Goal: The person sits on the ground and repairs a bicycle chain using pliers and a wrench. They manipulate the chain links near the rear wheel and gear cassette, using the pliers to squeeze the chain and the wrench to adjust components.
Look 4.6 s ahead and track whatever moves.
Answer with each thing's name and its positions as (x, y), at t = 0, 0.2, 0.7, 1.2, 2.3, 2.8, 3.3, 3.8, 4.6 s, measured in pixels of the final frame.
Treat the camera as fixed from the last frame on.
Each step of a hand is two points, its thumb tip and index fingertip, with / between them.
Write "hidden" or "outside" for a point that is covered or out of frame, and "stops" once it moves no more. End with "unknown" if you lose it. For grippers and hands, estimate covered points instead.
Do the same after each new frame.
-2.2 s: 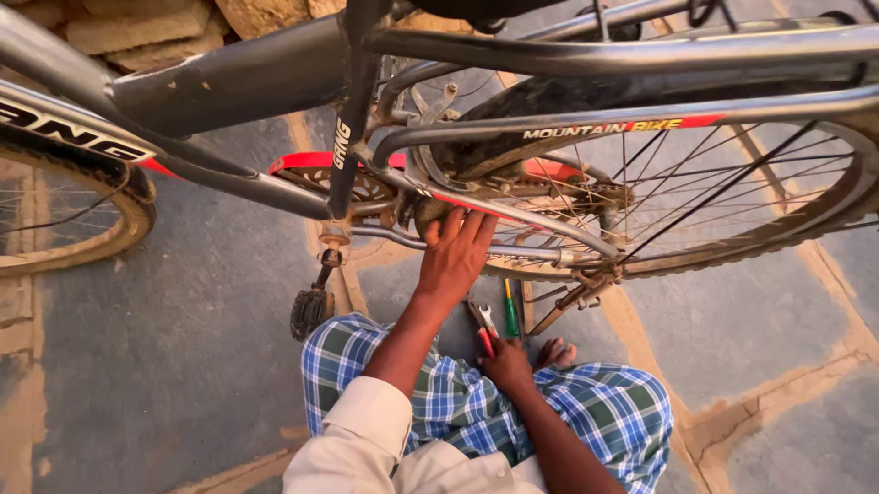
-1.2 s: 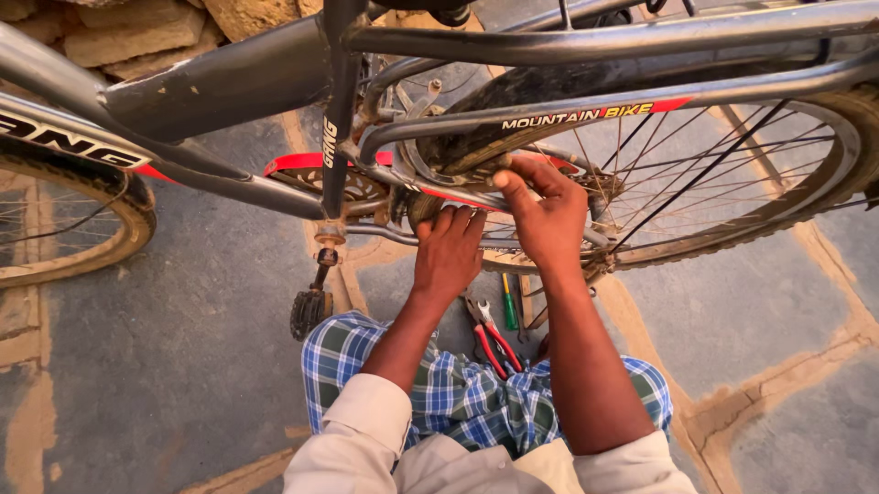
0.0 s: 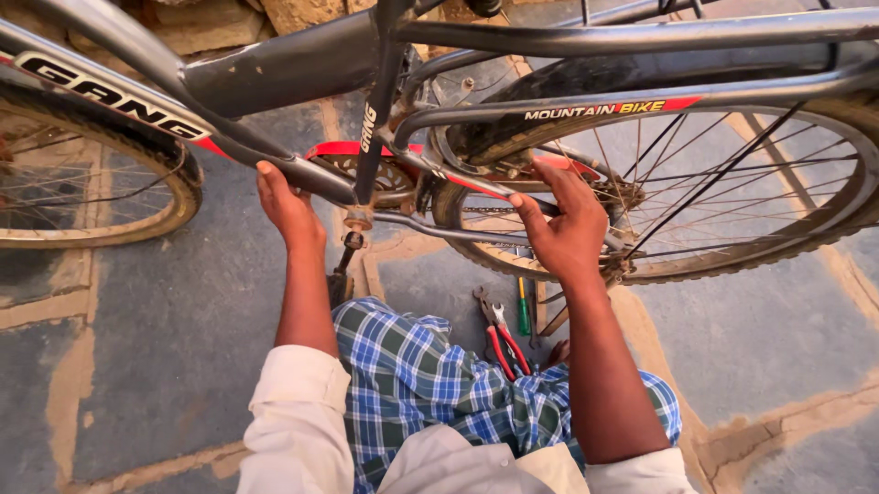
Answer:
left hand: (261, 170)/(270, 154) (271, 175)/(231, 176) (350, 91)/(350, 86) (346, 77)/(343, 64) (354, 84)/(373, 83) (353, 84)/(365, 80) (353, 79)/(364, 72) (348, 82)/(349, 67) (342, 87)/(357, 102)
right hand: (510, 195)/(540, 164) (510, 197)/(538, 164) (510, 205)/(540, 162) (519, 205)/(556, 165) (600, 177)/(679, 152) (539, 192)/(593, 162) (491, 180)/(530, 156) (565, 175)/(651, 157) (552, 226)/(572, 206)

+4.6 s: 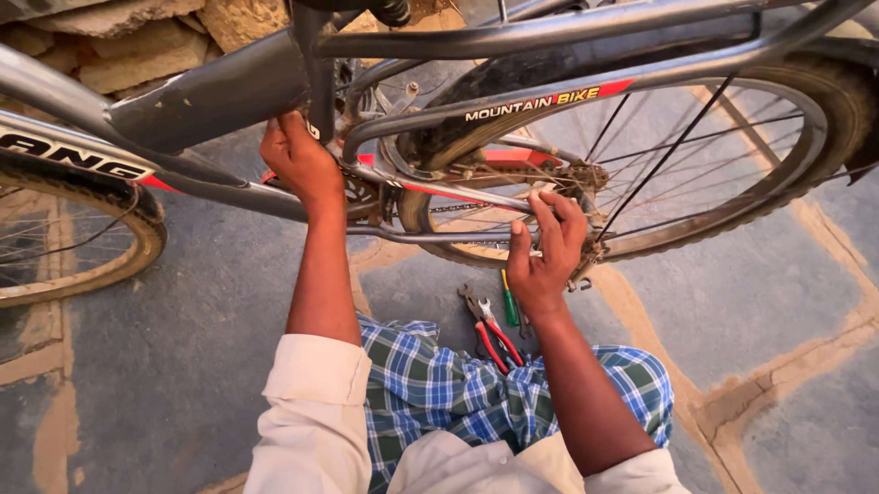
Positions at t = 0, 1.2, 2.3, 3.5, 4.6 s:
red-handled pliers: (485, 327) (483, 323) (486, 318) (471, 241) (465, 248)
left hand: (287, 109)/(306, 121) (427, 206)/(425, 199) (417, 192)/(442, 176) (373, 193)/(447, 170) (422, 189)/(443, 193)
right hand: (516, 221)/(532, 198) (483, 349)/(497, 322) (498, 369)/(474, 337) (465, 284)/(449, 255) (459, 307)/(447, 258)

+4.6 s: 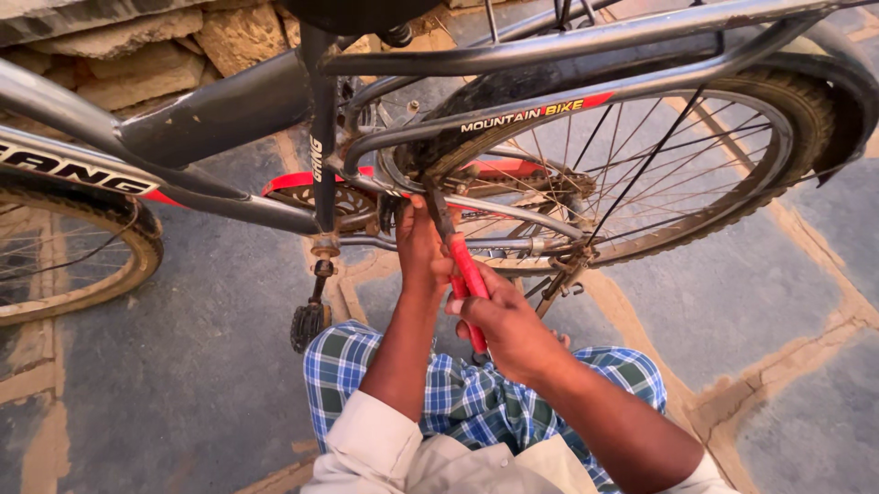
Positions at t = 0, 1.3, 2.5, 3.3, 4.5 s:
red-handled pliers: (459, 251) (505, 282) (472, 335) stops
left hand: (415, 197)/(435, 201) (471, 183)/(451, 165) (398, 188)/(371, 176) (292, 119)/(290, 103) (300, 120)/(303, 97)
right hand: (455, 308)/(441, 262) (500, 328)/(497, 282) (478, 292)/(481, 279) (460, 186)/(479, 162) (443, 187)/(465, 163)

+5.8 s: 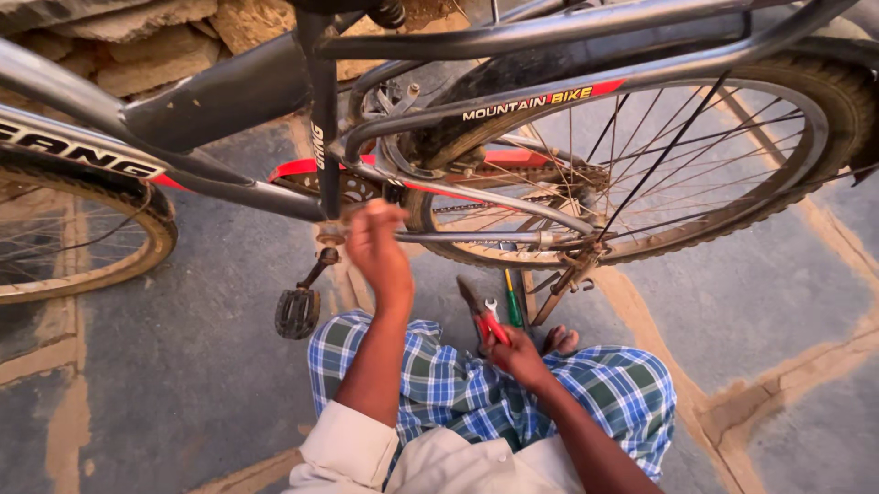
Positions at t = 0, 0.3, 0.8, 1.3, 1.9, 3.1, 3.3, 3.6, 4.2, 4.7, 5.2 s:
red-handled pliers: (485, 317) (493, 315) (466, 266) (471, 258) (472, 238) (493, 256) (502, 288) (499, 338) (486, 354) (497, 350) (497, 350)
left hand: (377, 201)/(383, 201) (426, 179)/(444, 182) (432, 172)/(445, 176) (435, 173)/(445, 176) (434, 171)/(446, 177) (438, 171)/(448, 175) (442, 178)/(455, 181) (458, 209)/(471, 204) (478, 166)/(479, 153) (472, 187)/(477, 165) (474, 183)/(475, 168)
right hand: (489, 345)/(487, 344) (491, 371)/(464, 338) (489, 323)/(440, 288) (507, 304)/(446, 263) (514, 263)/(481, 240) (499, 305)/(454, 245) (506, 348)/(455, 294) (495, 387)/(480, 357) (483, 368)/(501, 380) (501, 328)/(506, 319) (508, 326)/(508, 320)

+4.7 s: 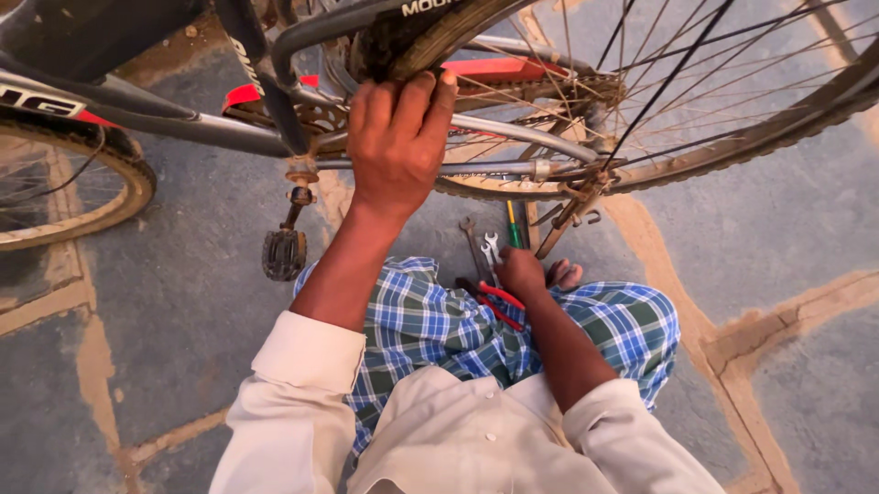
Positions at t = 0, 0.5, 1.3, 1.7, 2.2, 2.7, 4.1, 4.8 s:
silver open-ended wrench: (492, 263) (492, 263) (486, 264) (483, 266) (479, 118) (466, 94) (512, 85) (529, 74)
left hand: (440, 103)/(444, 73) (441, 98)/(441, 76) (420, 98)/(441, 88) (434, 100)/(444, 90) (417, 100)/(427, 91) (423, 95)/(432, 87) (417, 95)/(430, 91) (424, 97)/(437, 94)
right hand: (497, 266)/(503, 257) (504, 264)/(504, 258) (478, 284)/(496, 269) (488, 279)/(499, 270) (519, 134)/(523, 131) (494, 102)/(499, 92) (516, 87)/(525, 75) (520, 82)/(526, 73)

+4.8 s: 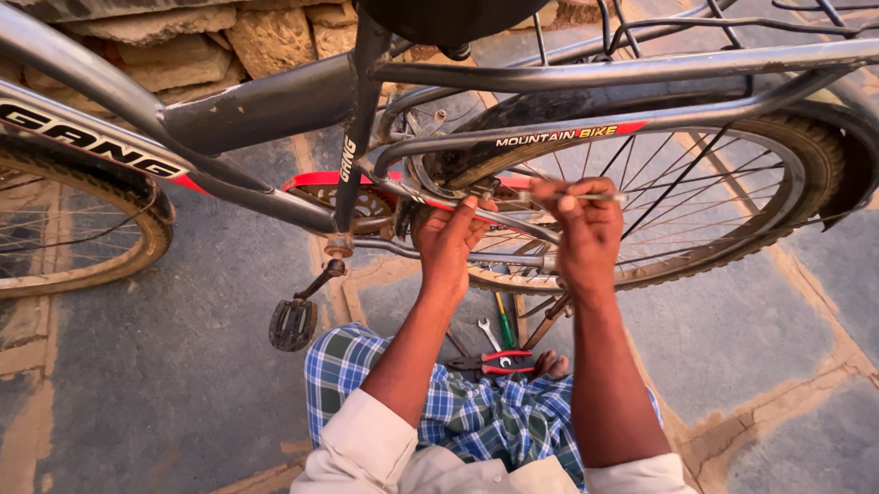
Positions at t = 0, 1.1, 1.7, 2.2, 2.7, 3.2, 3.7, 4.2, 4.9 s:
silver open-ended wrench: (571, 198) (529, 200) (512, 191) (498, 179) (544, 205) (517, 192) (511, 188) (494, 184) (482, 180)
left hand: (470, 202)/(479, 200) (467, 200)/(475, 196) (466, 198)/(474, 198) (462, 196)/(471, 195) (465, 200)/(460, 192) (466, 200)/(463, 197) (463, 196)/(461, 195) stops
right hand: (558, 201)/(563, 196) (514, 210)/(510, 191) (531, 209)/(506, 185) (534, 192)/(503, 176) (526, 204)/(533, 194) (531, 204)/(530, 195) (533, 201)/(522, 190) (522, 202)/(507, 185) (509, 202)/(504, 193)

